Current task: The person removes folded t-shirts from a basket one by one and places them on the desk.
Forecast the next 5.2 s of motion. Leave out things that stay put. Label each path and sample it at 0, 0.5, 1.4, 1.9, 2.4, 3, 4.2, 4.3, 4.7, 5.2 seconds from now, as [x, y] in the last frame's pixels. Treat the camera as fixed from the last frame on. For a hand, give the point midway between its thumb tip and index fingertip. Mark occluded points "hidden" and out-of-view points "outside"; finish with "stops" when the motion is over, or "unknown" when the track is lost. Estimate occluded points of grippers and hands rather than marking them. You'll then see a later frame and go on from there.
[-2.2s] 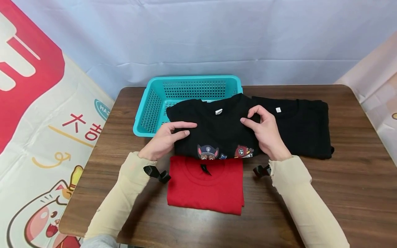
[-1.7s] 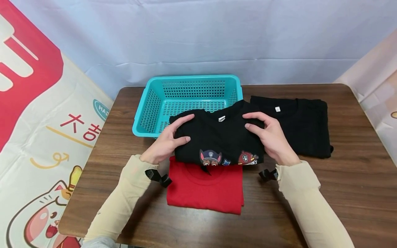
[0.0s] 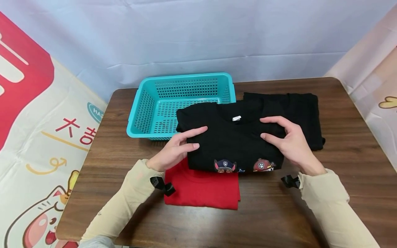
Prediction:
black t-shirt with cartoon dog print: [233, 137] [242, 142] [264, 152] [282, 166] [293, 178] [304, 191] [307, 190] [307, 191] [307, 191] hidden
left hand: [207, 136] [218, 143] [237, 154] [252, 167] [264, 177] [273, 188] stops
right hand: [265, 127] [275, 132] [300, 145] [316, 155] [324, 165] [334, 177] [336, 180] stops

